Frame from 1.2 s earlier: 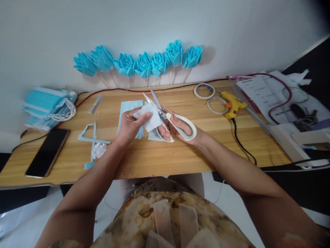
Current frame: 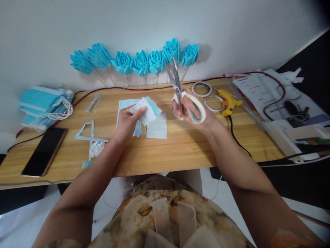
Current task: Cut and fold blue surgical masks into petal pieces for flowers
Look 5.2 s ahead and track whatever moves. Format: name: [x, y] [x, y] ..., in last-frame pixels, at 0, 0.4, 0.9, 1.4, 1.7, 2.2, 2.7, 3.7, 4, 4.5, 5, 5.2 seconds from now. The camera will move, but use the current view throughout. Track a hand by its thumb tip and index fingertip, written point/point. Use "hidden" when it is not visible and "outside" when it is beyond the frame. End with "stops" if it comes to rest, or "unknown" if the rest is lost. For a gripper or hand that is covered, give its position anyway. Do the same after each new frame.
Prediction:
white-handled scissors: [180, 98] [191, 102] stops
small folded blue-white mask pieces: [147, 110] [149, 109] [154, 110] [152, 114] [156, 126] [157, 122] [156, 123] [160, 120] [163, 111] [159, 119] stops
left hand: [145, 108]/[143, 113] [146, 107]/[144, 110] [151, 110]/[150, 114] [153, 112]/[146, 115] [160, 118]/[154, 120] [147, 102]/[156, 123] [161, 121]/[152, 131] [157, 113]/[156, 123] [150, 108]/[151, 118] [156, 110]/[156, 120] [160, 117]/[162, 121] [159, 114]/[159, 123]
right hand: [178, 96]/[168, 88] [187, 100]/[192, 94] [161, 109]/[165, 111] [163, 116]/[159, 115] [162, 123]/[158, 129] [167, 114]/[159, 121] [158, 121]/[154, 112] [158, 113]/[165, 117] [170, 99]/[175, 107] [158, 113]/[160, 116] stops

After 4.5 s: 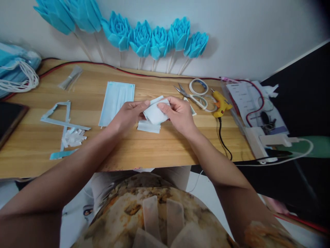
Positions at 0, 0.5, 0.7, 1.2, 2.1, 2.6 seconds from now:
left hand: [155, 100]/[153, 111] [159, 108]/[159, 113] [157, 105]/[155, 115] [155, 108]/[151, 117] [157, 112]/[145, 122] [157, 113]/[143, 123]
right hand: [157, 103]/[157, 107] [158, 102]/[159, 108] [158, 102]/[159, 107] [156, 105]/[157, 109] [154, 108]/[155, 110] [153, 110]/[155, 112]

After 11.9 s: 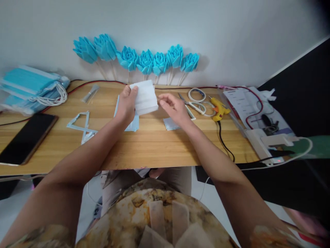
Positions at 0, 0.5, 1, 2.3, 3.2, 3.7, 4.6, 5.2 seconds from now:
pleated blue-white mask piece: [144, 98] [145, 101] [148, 99] [157, 101] [158, 103] [158, 103] [160, 101] [157, 98]
right hand: [160, 103]/[158, 101] [158, 107]/[150, 110] [155, 106]/[154, 108] [163, 97]/[165, 101] [162, 97]/[163, 100] [163, 98]/[162, 98] [155, 106]/[160, 85] [162, 105]/[160, 88]

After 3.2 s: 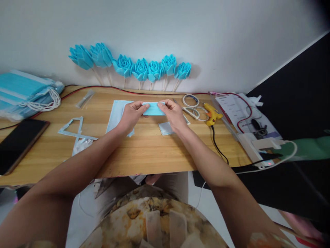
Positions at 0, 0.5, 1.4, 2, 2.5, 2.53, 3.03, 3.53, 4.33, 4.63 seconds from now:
white-handled scissors: [187, 110] [187, 110] [187, 110] [187, 110] [187, 110] [187, 110] [187, 110] [187, 110] [183, 107] [164, 130]
pleated blue-white mask piece: [153, 108] [153, 108] [156, 106] [152, 104] [153, 106] [153, 106] [151, 107] [146, 102] [138, 96] [135, 93]
left hand: [152, 104]/[149, 109] [152, 103]/[148, 109] [151, 105]/[150, 105] [147, 103]/[145, 104] [149, 105]/[146, 106] [149, 105]/[146, 106] [151, 107]/[149, 108] [145, 99]/[143, 100] [137, 96]/[135, 95] [133, 93]/[131, 93]
right hand: [157, 103]/[158, 106] [158, 104]/[157, 104] [151, 112]/[155, 92] [158, 110]/[155, 94] [156, 105]/[158, 107] [157, 105]/[159, 107] [155, 107]/[158, 109] [175, 97]/[173, 100] [179, 108]/[176, 102] [173, 121]/[157, 127]

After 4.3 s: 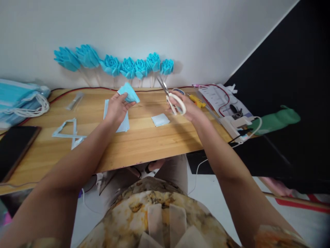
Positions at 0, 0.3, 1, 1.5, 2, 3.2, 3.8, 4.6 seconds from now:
white-handled scissors: [170, 97] [156, 115] [152, 112] [149, 107] stops
pleated blue-white mask piece: [128, 93] [125, 91] [129, 93] [129, 93] [131, 94] [130, 93] [127, 93] [120, 90]
left hand: [128, 93]/[126, 92] [124, 91]/[122, 91] [128, 93]/[127, 93] [133, 96]/[129, 93] [135, 98]/[131, 94] [137, 97]/[132, 94] [129, 88]/[130, 94] [121, 85]/[121, 90]
right hand: [167, 99]/[164, 95] [163, 108]/[150, 118] [153, 107]/[147, 116] [146, 102]/[142, 108] [152, 101]/[143, 109] [149, 103]/[142, 110] [150, 104]/[142, 112] [152, 105]/[142, 113]

